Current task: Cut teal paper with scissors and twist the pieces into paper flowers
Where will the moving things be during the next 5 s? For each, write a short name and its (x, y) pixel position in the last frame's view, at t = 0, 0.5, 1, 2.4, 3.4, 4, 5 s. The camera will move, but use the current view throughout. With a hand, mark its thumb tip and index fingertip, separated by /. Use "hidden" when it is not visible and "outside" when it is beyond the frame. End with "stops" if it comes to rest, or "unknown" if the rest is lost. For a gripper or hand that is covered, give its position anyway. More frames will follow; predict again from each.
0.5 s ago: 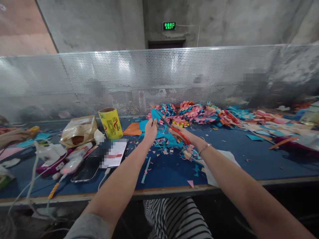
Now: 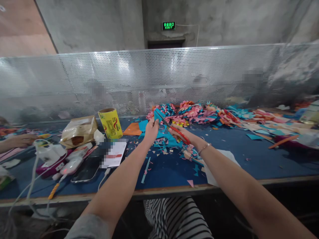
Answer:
red-handled scissors: (173, 129) (172, 129) (172, 129) (174, 128) (185, 142) stops
folded teal paper piece: hidden (158, 116) (158, 115) (162, 120) (166, 125) stops

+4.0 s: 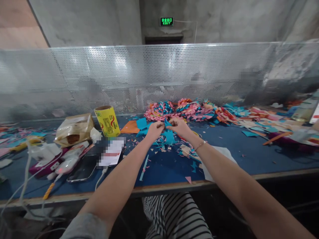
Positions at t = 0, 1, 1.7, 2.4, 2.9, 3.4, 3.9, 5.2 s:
left hand: (166, 126)/(166, 127) (167, 127)/(164, 123) (160, 125)/(160, 121) (162, 123)/(162, 123) (168, 125)/(165, 125) (171, 127)/(166, 127) (172, 128)/(167, 128) (171, 129)/(169, 131)
right hand: (166, 127)/(170, 126) (167, 128)/(166, 123) (169, 124)/(168, 120) (169, 122)/(168, 122) (168, 124)/(168, 117) (168, 121)/(168, 120) (169, 120)/(169, 120) (169, 119)/(171, 123)

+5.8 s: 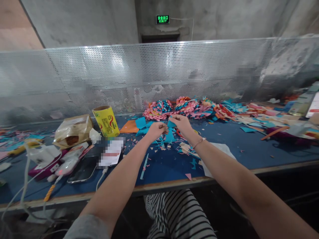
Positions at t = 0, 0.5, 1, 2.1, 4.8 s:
left hand: (169, 128)/(168, 129) (169, 127)/(166, 129) (170, 126)/(165, 128) (164, 124)/(162, 121) unknown

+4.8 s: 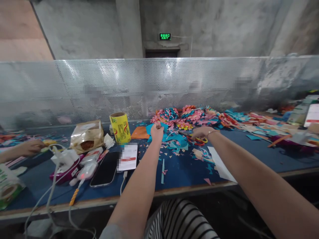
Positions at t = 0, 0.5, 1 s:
red-handled scissors: hidden (198, 120) (189, 127)

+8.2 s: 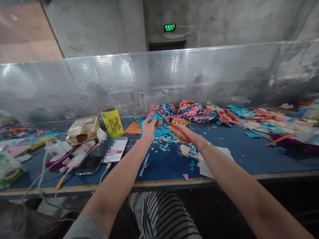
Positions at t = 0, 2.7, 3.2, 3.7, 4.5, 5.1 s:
red-handled scissors: (172, 127) hidden hidden hidden (170, 123) (176, 118)
folded teal paper piece: (156, 118) (159, 120) (160, 121) (166, 124) (165, 126) (166, 124)
left hand: (159, 115)/(155, 117) (163, 117)/(160, 119) (163, 119)/(160, 119) (166, 123)/(165, 120) (168, 122)/(165, 125) (166, 124)/(164, 125)

